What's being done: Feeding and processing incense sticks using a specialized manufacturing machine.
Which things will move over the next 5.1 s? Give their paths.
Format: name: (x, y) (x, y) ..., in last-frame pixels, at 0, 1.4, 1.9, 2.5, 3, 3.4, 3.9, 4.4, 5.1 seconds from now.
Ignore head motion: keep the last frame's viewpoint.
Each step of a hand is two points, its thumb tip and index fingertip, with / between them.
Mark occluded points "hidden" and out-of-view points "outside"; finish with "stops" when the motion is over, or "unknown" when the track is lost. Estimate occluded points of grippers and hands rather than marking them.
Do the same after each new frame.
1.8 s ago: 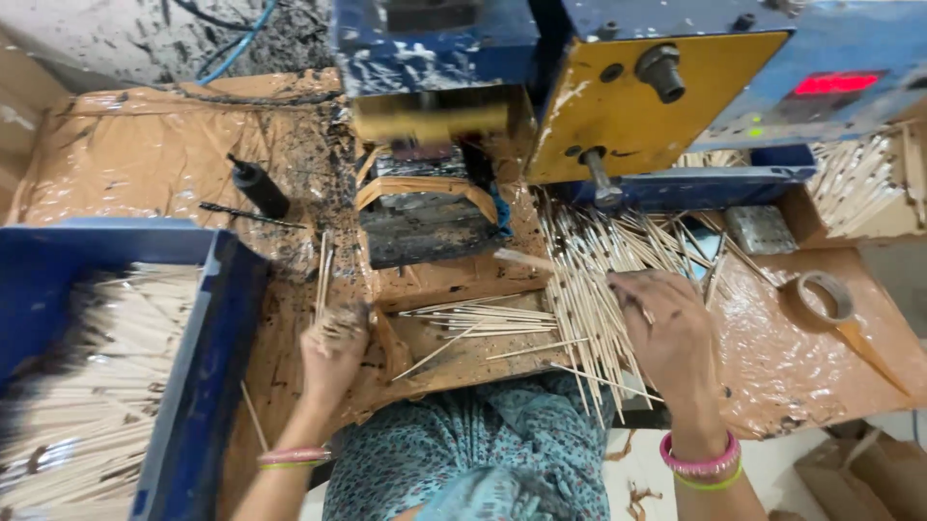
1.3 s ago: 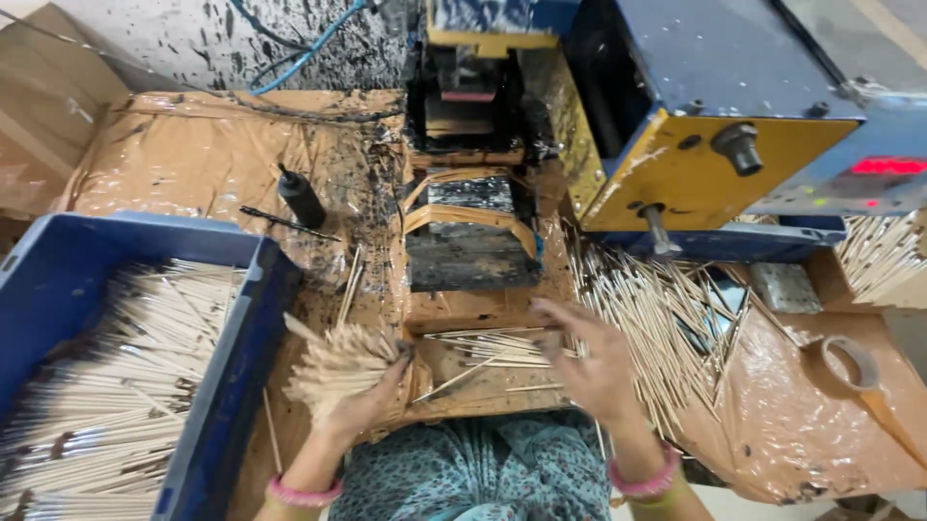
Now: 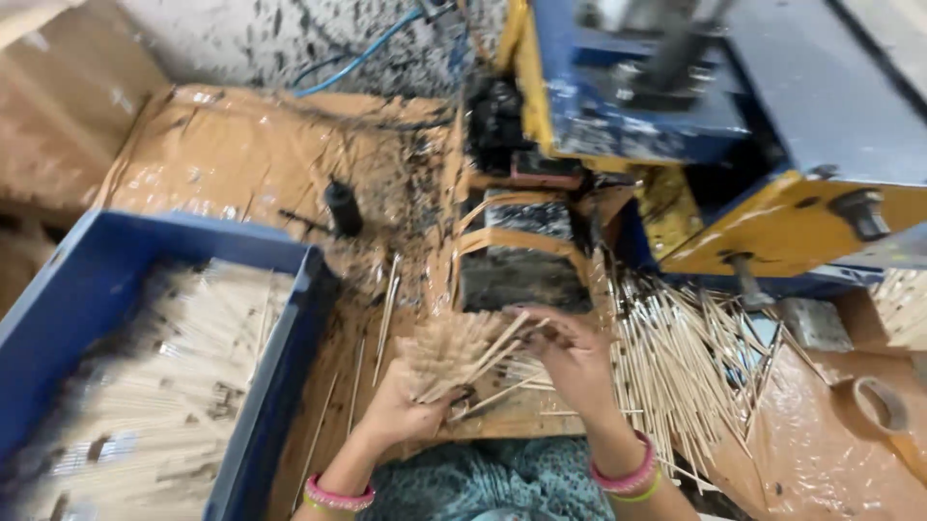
fanned bundle of wooden sticks: (446, 357) (390, 217) (421, 337) (420, 160) (363, 206) (433, 315) (391, 156) (403, 166) (463, 281)
single wooden stick: (490, 352) (527, 258) hidden hidden hidden hidden hidden hidden hidden
single wooden stick: hidden hidden (501, 346) (525, 224) (562, 254) hidden hidden hidden hidden
left hand: (457, 391)/(462, 359) (429, 263)/(423, 242) (422, 383)/(414, 321) (453, 221)/(458, 205) (405, 256)/(403, 240) (457, 360)/(463, 348) (430, 217)/(433, 207) (443, 223)/(446, 215) (458, 332)/(467, 320)
right hand: (531, 336)/(523, 312) (608, 278)/(600, 257) (608, 357)/(600, 320) (601, 249)/(581, 224) (635, 290)/(621, 262) (639, 366)/(640, 372) (582, 243)/(557, 213) (602, 255)/(593, 235) (600, 323)/(592, 305)

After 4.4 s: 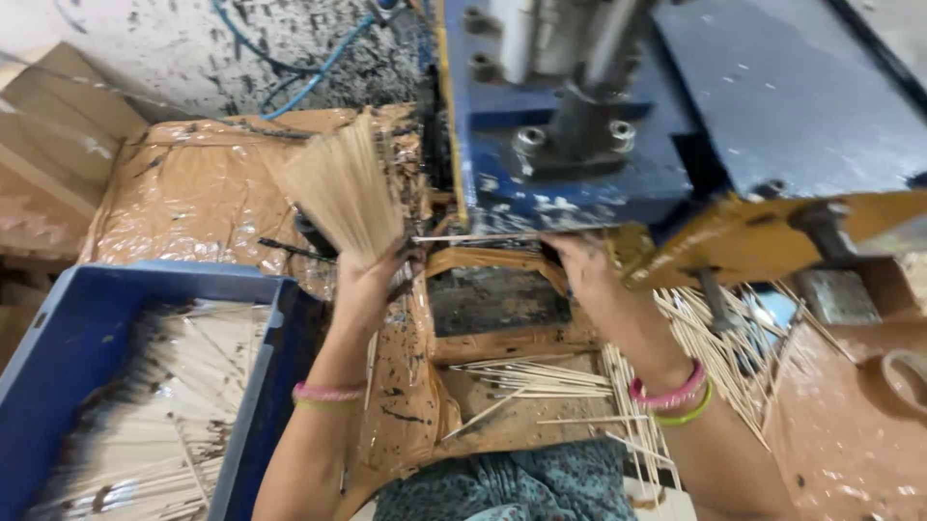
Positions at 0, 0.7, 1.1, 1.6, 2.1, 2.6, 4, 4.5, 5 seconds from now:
fanned bundle of wooden sticks: (348, 195) (430, 309) (347, 184) (342, 227) (468, 352) (352, 189) (293, 385) (316, 370) (339, 355)
single wooden stick: hidden (510, 340) (468, 237) (514, 258) hidden hidden hidden hidden hidden
single wooden stick: hidden hidden hidden hidden (537, 354) (474, 242) hidden hidden hidden
left hand: (402, 249)/(404, 238) (430, 364)/(439, 349) (400, 237)/(405, 223) (389, 279)/(391, 261) (451, 395)/(463, 362) (401, 244)/(402, 226) (352, 389)/(334, 386) unknown
right hand: (570, 266)/(557, 245) (580, 338)/(568, 320) (557, 257)/(525, 226) (613, 285)/(599, 266) (576, 358)/(568, 321) (563, 248)/(536, 230) (631, 402)/(650, 378) (710, 323)/(800, 306) (778, 298)/(899, 263)

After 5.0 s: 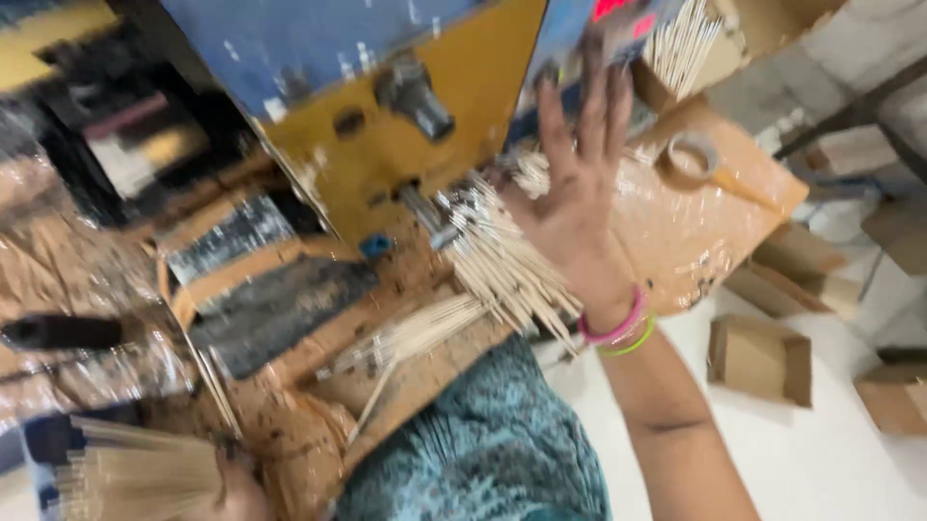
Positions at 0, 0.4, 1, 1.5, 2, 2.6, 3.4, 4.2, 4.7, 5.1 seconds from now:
fanned bundle of wooden sticks: (146, 469) (162, 443) (142, 511) (155, 504) (165, 458) (192, 413) (163, 424) (159, 482) (170, 492) (170, 492)
single wooden stick: hidden hidden hidden hidden hidden hidden outside outside outside (200, 519)
right hand: (506, 168)/(557, 86) (499, 329)/(484, 296) (457, 310)/(437, 301) (388, 319)/(366, 317) (471, 282)/(453, 282) (485, 264)/(471, 263) (511, 226)/(503, 231) (521, 217)/(510, 221) (481, 224)/(464, 216) (446, 344)/(434, 337)

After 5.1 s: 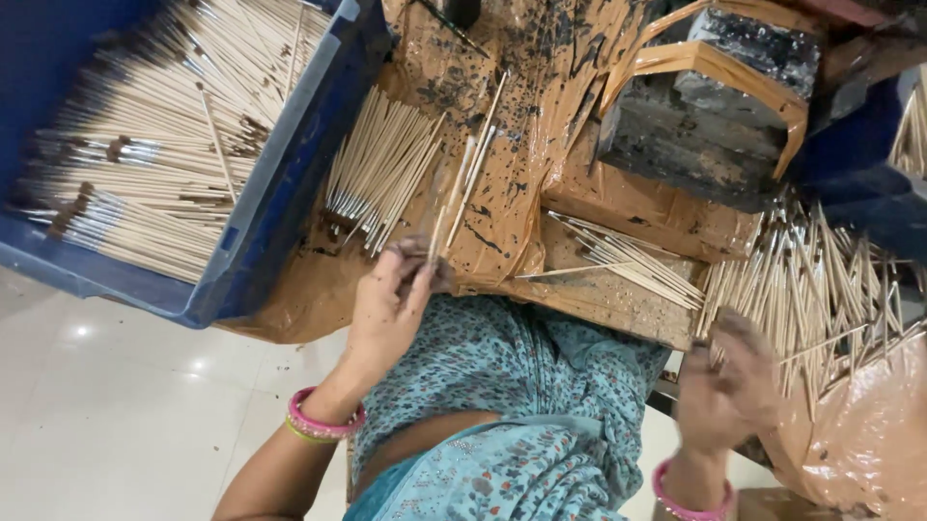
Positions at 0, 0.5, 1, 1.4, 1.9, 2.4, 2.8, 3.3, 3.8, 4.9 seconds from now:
brown-tipped wooden stick: (442, 224) (494, 261) (512, 264) (565, 280) (629, 298) (637, 295) (709, 309) (712, 296) (655, 299) (594, 278)
single wooden stick: (452, 214) (505, 281) (523, 288) (506, 301) (516, 318) (519, 321) (551, 332) (496, 248) (411, 215) hidden
left hand: (427, 267)/(426, 251) (523, 328)/(528, 309) (528, 333)/(533, 315) (494, 303)/(507, 276) (497, 322)/(498, 311) (490, 314)/(495, 301) (513, 331)/(502, 327) (438, 289)/(453, 280) (394, 170)/(399, 159) (405, 223)/(386, 227)
right hand: (704, 341)/(713, 327) (554, 346)/(573, 322) (547, 358)/(553, 340) (568, 360)/(568, 332) (587, 373)/(589, 351) (601, 377)/(598, 346) (628, 368)/(637, 341) (617, 337)/(627, 316) (585, 347)/(592, 321) (556, 352)/(557, 319)

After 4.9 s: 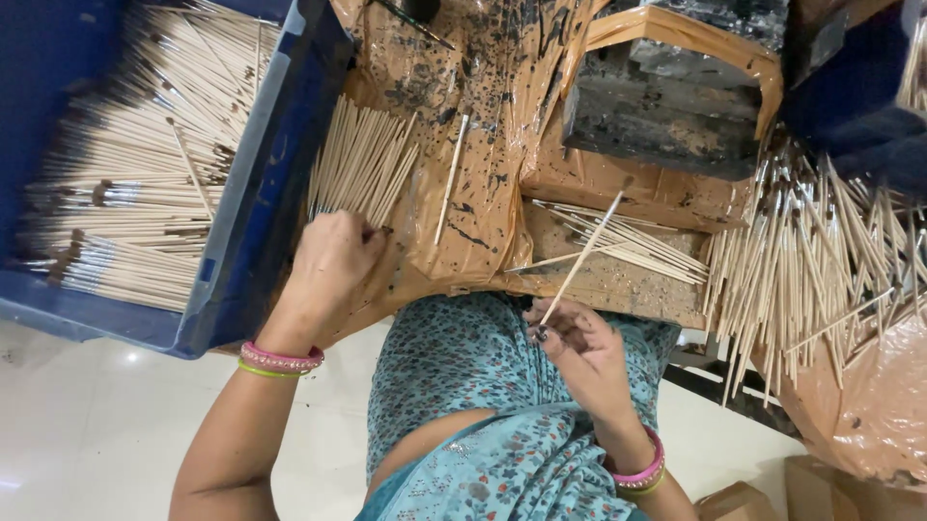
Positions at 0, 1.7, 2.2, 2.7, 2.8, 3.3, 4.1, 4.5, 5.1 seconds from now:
fanned bundle of wooden sticks: (359, 166) hidden hidden hidden hidden (655, 111) (655, 111) (655, 111) hidden
large bunch of dark-tipped sticks: (797, 260) (797, 260) (797, 260) (797, 260) (797, 260) (776, 254) (783, 258) (800, 258) outside
brown-tipped wooden stick: (582, 258) (718, 348) outside (916, 383) stops
right hand: (548, 339)/(546, 305) (768, 419)/(789, 393) outside outside outside (800, 226)/(878, 207) (779, 219)/(776, 233) (797, 237)/(794, 252) outside

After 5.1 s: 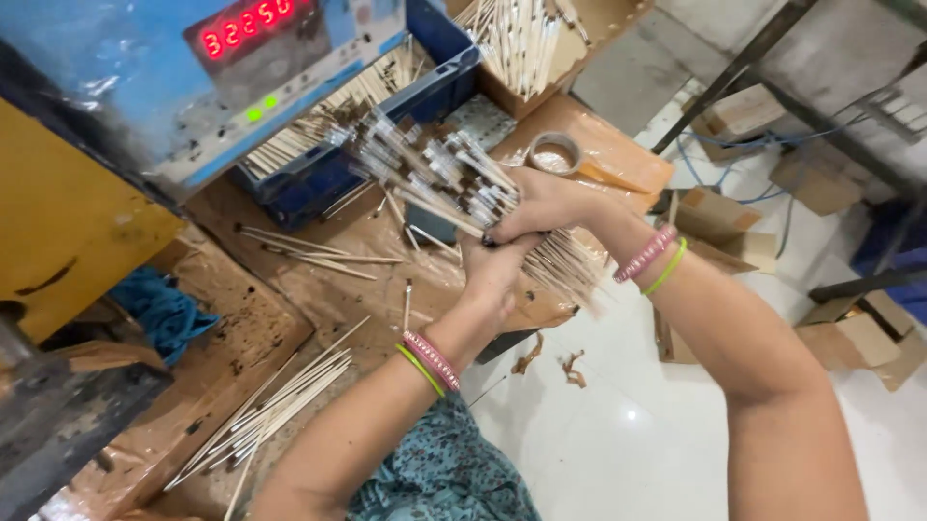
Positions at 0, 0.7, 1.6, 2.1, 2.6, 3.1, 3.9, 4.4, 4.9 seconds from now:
large bunch of dark-tipped sticks: (471, 203) (559, 162) (564, 198) hidden hidden hidden hidden hidden hidden
few loose wooden sticks: (348, 200) (348, 200) (348, 200) (348, 200) (348, 200) (348, 200) (348, 200) (384, 144) (379, 149)
few loose wooden sticks: (472, 194) (472, 194) (472, 194) (472, 194) (472, 194) (472, 194) (472, 194) (464, 181) (459, 146)
left hand: (539, 232)/(510, 203) (553, 243)/(535, 156) (551, 244)/(543, 180) (455, 57)/(463, 46) (412, 99)/(415, 89) (369, 221)/(366, 207) (392, 170)/(379, 156) (390, 181)/(372, 164) (383, 187)/(362, 175)
right hand: (496, 238)/(474, 199) (537, 233)/(549, 165) (541, 247)/(541, 202) outside (420, 4)/(411, 6) (417, 93)/(401, 80) (473, 142)/(468, 132) (476, 149)/(481, 140) (483, 196)/(491, 180)

